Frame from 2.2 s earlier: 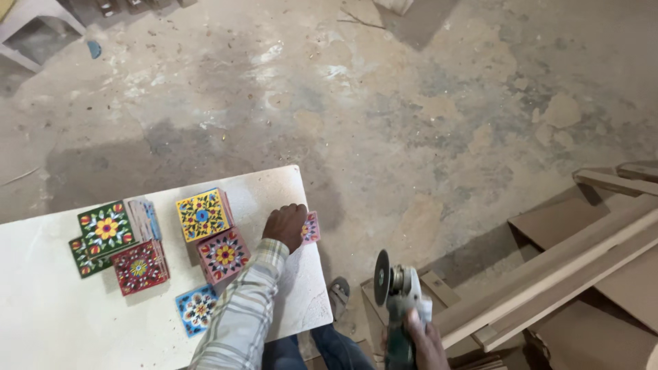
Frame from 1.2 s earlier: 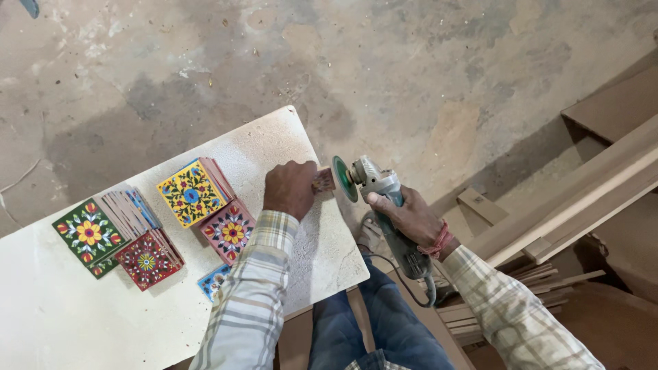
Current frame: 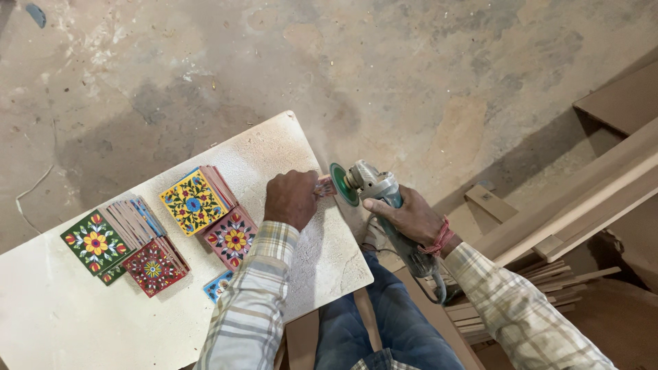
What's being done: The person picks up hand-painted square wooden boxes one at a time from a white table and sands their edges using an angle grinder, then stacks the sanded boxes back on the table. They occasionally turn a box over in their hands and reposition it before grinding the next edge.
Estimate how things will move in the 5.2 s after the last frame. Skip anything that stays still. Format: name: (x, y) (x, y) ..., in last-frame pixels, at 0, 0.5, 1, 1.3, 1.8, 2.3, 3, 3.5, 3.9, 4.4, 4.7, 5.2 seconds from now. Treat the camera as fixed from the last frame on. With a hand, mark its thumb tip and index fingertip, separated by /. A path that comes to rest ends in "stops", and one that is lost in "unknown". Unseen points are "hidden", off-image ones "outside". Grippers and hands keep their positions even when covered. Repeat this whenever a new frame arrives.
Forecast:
angle grinder: (391, 216) (397, 217) (396, 213) (393, 210) (392, 213) (394, 217) (389, 215) (391, 218) (394, 220) (381, 232) (377, 230) (371, 229)
right hand: (367, 203)/(373, 198) (370, 205)/(384, 202) (375, 198)/(377, 195) (371, 198)/(376, 194) (369, 200)/(378, 199) (371, 202)/(378, 204) (368, 202)/(374, 200) (367, 207)/(378, 204) (375, 202)/(378, 210) (377, 201)/(366, 225) (373, 198)/(363, 223) (365, 197)/(354, 219)

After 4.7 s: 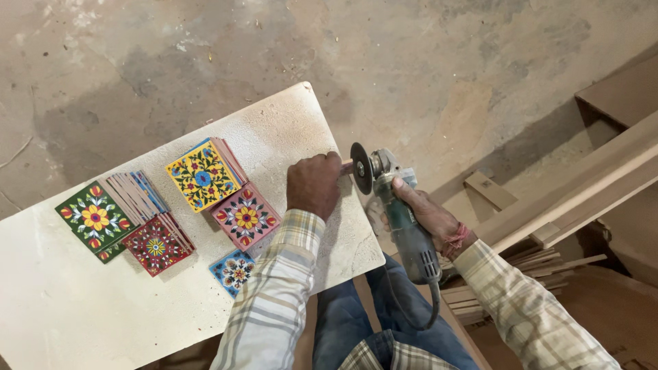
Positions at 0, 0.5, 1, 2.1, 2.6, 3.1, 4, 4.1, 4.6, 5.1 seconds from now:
angle grinder: (400, 212) (396, 209) (398, 211) (397, 208) (394, 214) (392, 213) (389, 204) (391, 199) (395, 220) (394, 223)
right hand: (399, 178)/(384, 204) (393, 176)/(376, 199) (396, 179)/(381, 198) (399, 175)/(379, 190) (390, 184)/(379, 208) (387, 183)/(377, 203) (384, 172)/(370, 189) (391, 165)/(373, 180) (386, 193)/(379, 208) (379, 197)/(374, 208)

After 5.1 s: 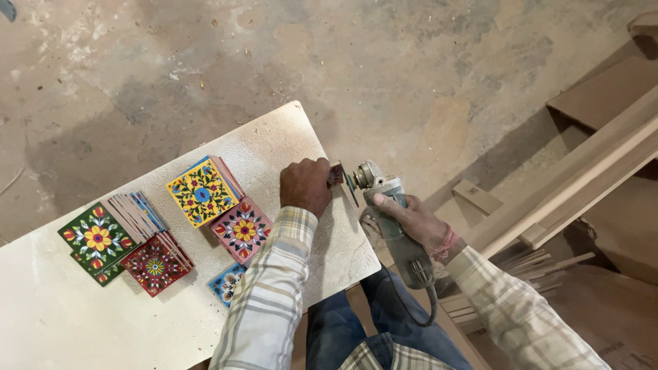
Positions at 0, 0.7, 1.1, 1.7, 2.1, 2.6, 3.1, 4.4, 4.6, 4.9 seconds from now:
angle grinder: (394, 223) (391, 224) (398, 226) (393, 228) (393, 226) (394, 221) (407, 230) (391, 218) (393, 216) (396, 219)
right hand: (377, 198)/(373, 211) (371, 202)/(377, 217) (387, 198)/(381, 220) (382, 200)/(378, 220) (382, 200)/(378, 217) (383, 191)/(374, 209) (396, 197)/(382, 211) (380, 189)/(375, 211) (383, 187)/(376, 207) (388, 190)/(386, 215)

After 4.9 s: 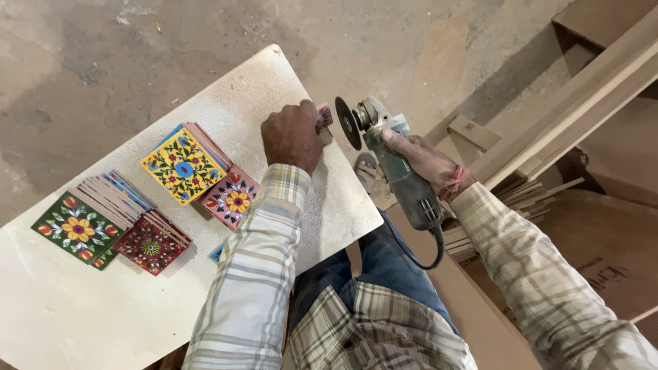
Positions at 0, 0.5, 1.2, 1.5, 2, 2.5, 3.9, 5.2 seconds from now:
angle grinder: (396, 164) (395, 162) (387, 160) (385, 155) (389, 148) (386, 159) (385, 167) (380, 161)
right hand: (387, 134)/(384, 161) (384, 133)/(378, 156) (372, 133)/(369, 153) (371, 128)/(369, 146) (378, 115)/(365, 129) (372, 133)/(366, 148) (366, 143)/(366, 160) (361, 139)/(366, 157)

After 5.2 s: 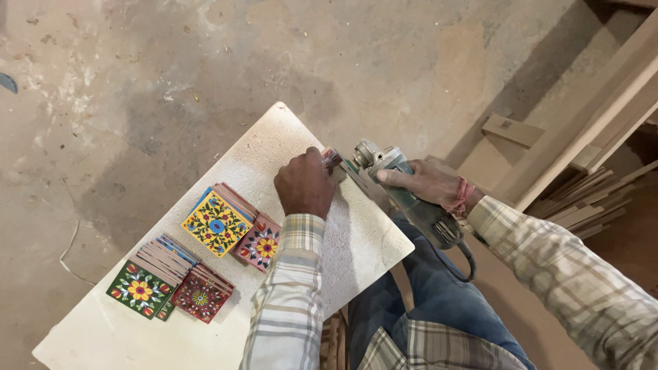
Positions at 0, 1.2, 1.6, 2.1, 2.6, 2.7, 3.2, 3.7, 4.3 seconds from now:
angle grinder: (405, 193) (407, 194) (409, 191) (410, 195) (425, 198) (443, 198) (441, 207) (386, 220) (377, 217)
pink floral square tile: (330, 158) (332, 163) (331, 162) (331, 163) (330, 164) (328, 163) (355, 320) outside outside
left hand: (326, 173)/(314, 165) (326, 178)/(317, 168) (325, 177)/(316, 169) (325, 174)/(317, 168) (321, 168)/(315, 168) (324, 168)/(314, 166) (360, 324)/(342, 312) outside outside
right hand: (380, 175)/(391, 190) (384, 177)/(388, 189) (385, 179)/(390, 185) (384, 178)/(389, 189) (403, 184)/(399, 186) (427, 194)/(421, 183) (420, 238)/(420, 233) (351, 257)/(339, 260) (361, 314)/(366, 284)

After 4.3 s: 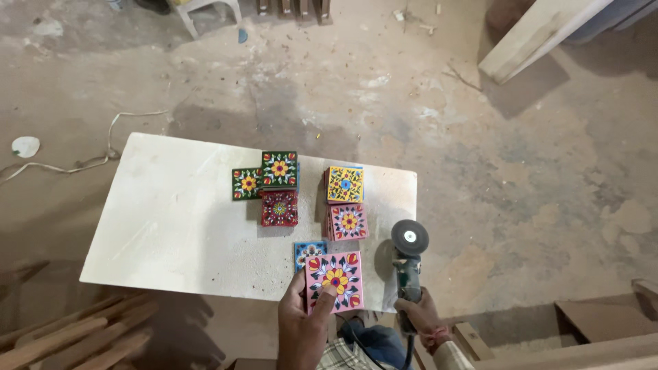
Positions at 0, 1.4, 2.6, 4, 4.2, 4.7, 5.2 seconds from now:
pink floral square tile: (334, 282) (383, 235) (314, 272) (326, 278) (333, 278) (339, 286) (345, 289)
blue floral square tile: (309, 252) (309, 252) (309, 252) hidden hidden (347, 294) (352, 298)
left hand: (332, 285)/(330, 268) (366, 248)/(374, 224) (316, 289)/(306, 249) (325, 305)/(316, 250) (334, 306)/(323, 249) (342, 316)/(340, 253) (346, 324)/(345, 259)
right hand: (388, 293)/(397, 285) (430, 242)/(409, 232) (332, 284)/(329, 284) (343, 277)/(328, 277) (352, 278)/(333, 272) (353, 292)/(338, 278) (355, 285)/(346, 265)

